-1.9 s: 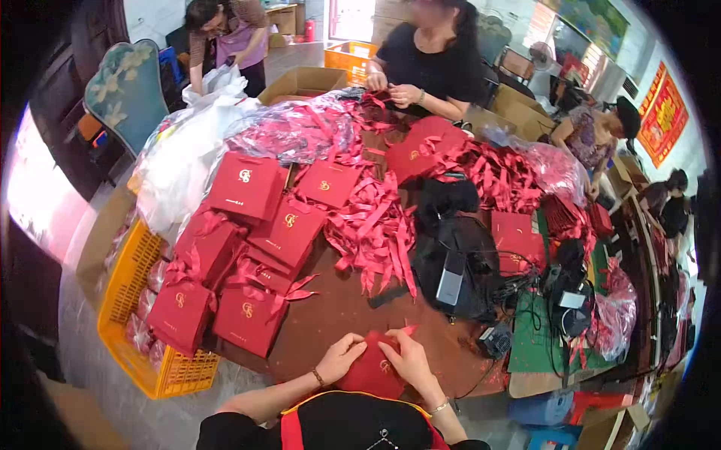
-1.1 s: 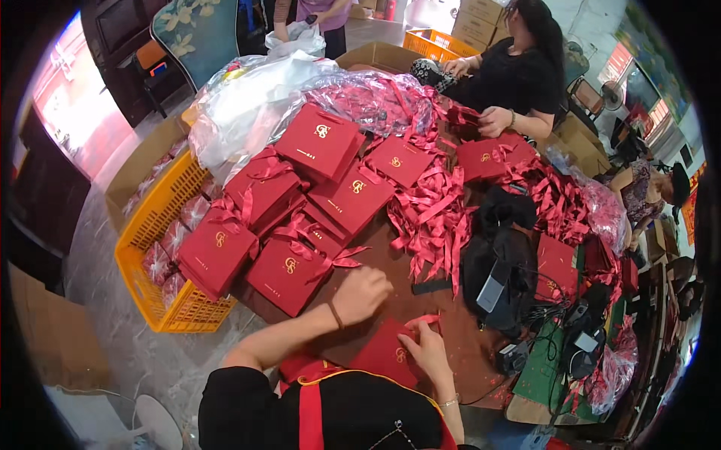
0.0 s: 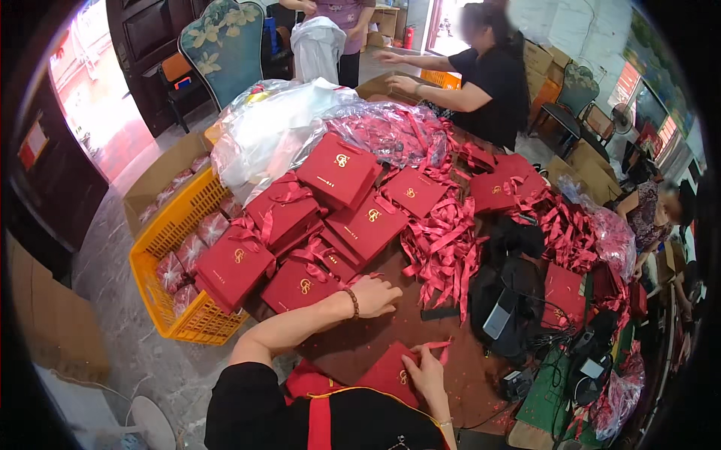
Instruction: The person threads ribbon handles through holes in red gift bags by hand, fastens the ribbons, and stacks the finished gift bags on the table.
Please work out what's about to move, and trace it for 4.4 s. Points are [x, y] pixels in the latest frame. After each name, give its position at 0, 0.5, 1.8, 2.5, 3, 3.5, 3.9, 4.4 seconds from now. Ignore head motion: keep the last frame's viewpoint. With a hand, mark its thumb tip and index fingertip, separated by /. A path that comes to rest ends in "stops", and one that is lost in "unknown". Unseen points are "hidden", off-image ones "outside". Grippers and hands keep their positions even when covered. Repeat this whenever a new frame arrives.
red gift bag with gold logo: [393, 376] [393, 377] [408, 373] [414, 370] [410, 371] [403, 377] stops
pink-red satin ribbon: hidden hidden hidden [403, 289] [413, 291] [428, 207] [378, 271] [371, 329]
left hand: [391, 310]/[396, 295] [395, 316]/[400, 301] [387, 299]/[387, 292] [388, 299]/[394, 289] [408, 301]/[403, 293] [435, 177]/[440, 170] [438, 317]/[436, 313] [416, 359]/[411, 356]
right hand: [404, 358]/[415, 351] [405, 358]/[415, 350] [421, 354]/[429, 343] [442, 346]/[440, 337] [424, 348]/[428, 341] [415, 357]/[422, 346] stops

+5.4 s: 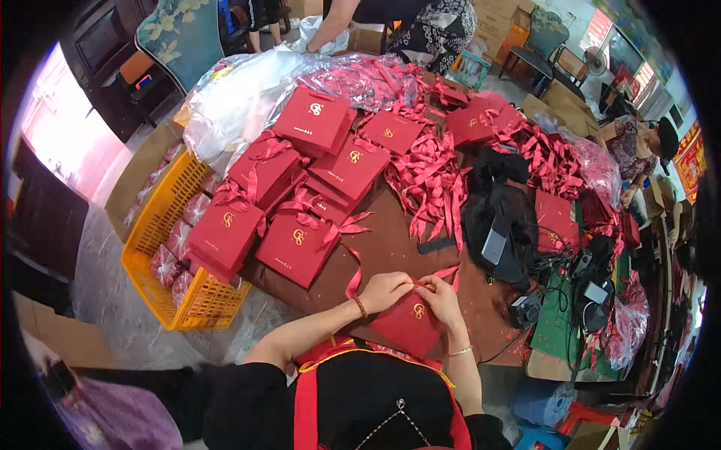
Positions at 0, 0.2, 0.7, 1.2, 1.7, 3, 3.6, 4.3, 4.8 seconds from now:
red gift bag with gold logo: [410, 319] [408, 320] [409, 321] [409, 322] [409, 320] [424, 307] stops
pink-red satin ribbon: [354, 286] [352, 288] [353, 287] [353, 286] [353, 284] [366, 307] stops
left hand: [410, 285]/[409, 283] [410, 288]/[409, 285] [412, 288]/[411, 284] [412, 290]/[411, 287] [413, 289]/[413, 285] [389, 244]/[392, 240] [387, 271]/[389, 268] stops
right hand: [417, 289]/[421, 282] [416, 291]/[420, 284] [418, 291]/[422, 284] [418, 291]/[421, 284] [420, 290]/[422, 283] [551, 422]/[548, 402] outside outside outside

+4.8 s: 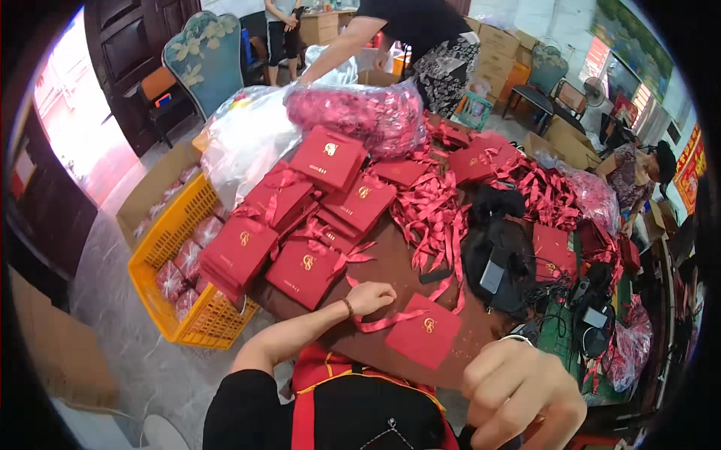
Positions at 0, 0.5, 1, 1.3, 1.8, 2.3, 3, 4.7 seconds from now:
red gift bag with gold logo: [424, 331] [424, 331] [424, 331] [424, 331] [424, 331] [421, 327] [411, 337] [404, 351]
pink-red satin ribbon: [370, 326] [370, 326] [370, 326] [370, 326] [370, 326] [383, 317] [379, 319] [351, 306]
left hand: [391, 299]/[392, 297] [389, 297]/[391, 295] [347, 183]/[351, 177] [373, 231]/[378, 229] [385, 261]/[388, 257] [403, 305]/[405, 299] [404, 303]/[401, 295] [403, 323]/[402, 321]
right hand: outside [445, 401]/[432, 380] [429, 295]/[427, 271] [473, 425]/[493, 414] [474, 402]/[484, 393] [456, 318]/[458, 311] [422, 321]/[432, 308] [411, 326]/[408, 318]

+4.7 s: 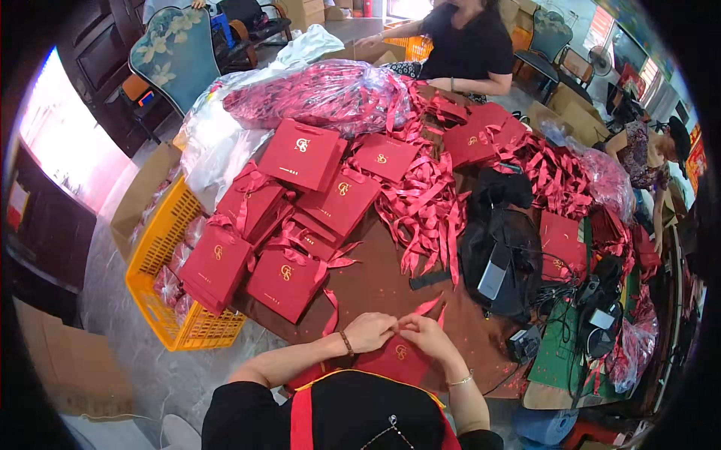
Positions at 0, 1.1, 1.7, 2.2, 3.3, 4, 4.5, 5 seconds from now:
pink-red satin ribbon: [331, 324] [322, 319] [320, 331] [342, 330] [325, 339] [327, 333] [328, 338] [321, 337]

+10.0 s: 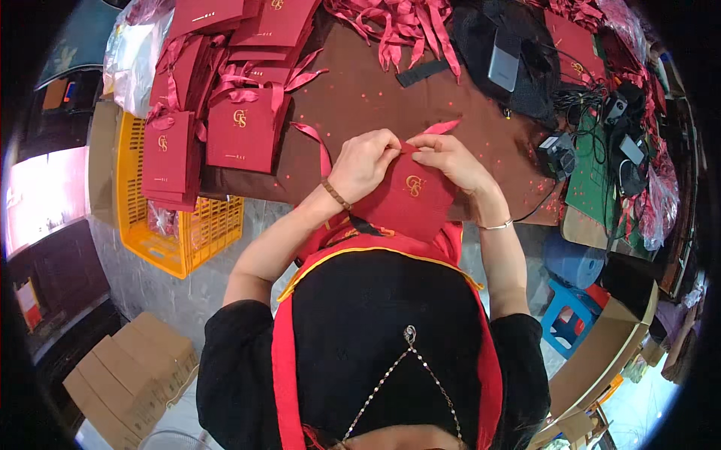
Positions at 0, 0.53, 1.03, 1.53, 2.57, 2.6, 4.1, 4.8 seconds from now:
red gift bag with gold logo: [408, 193] [406, 194] [406, 195] [405, 195] [398, 197] [400, 197] [391, 188] [382, 186]
pink-red satin ribbon: [326, 164] [328, 164] [329, 163] [393, 149] [380, 172] [382, 171] [359, 151] [369, 143]
left hand: [396, 151]/[394, 147] [396, 150]/[397, 149] [395, 157]/[397, 153] [399, 157]/[394, 142] [409, 109]/[409, 115] [405, 98]/[403, 102] [364, 109]/[379, 117] [393, 134]/[398, 123]
right hand: [415, 155]/[405, 147] [414, 158]/[404, 150] [414, 158]/[405, 153] [414, 164]/[413, 149] [405, 175]/[405, 161] [407, 173]/[407, 158] [426, 171]/[427, 163] [426, 158]/[418, 162]

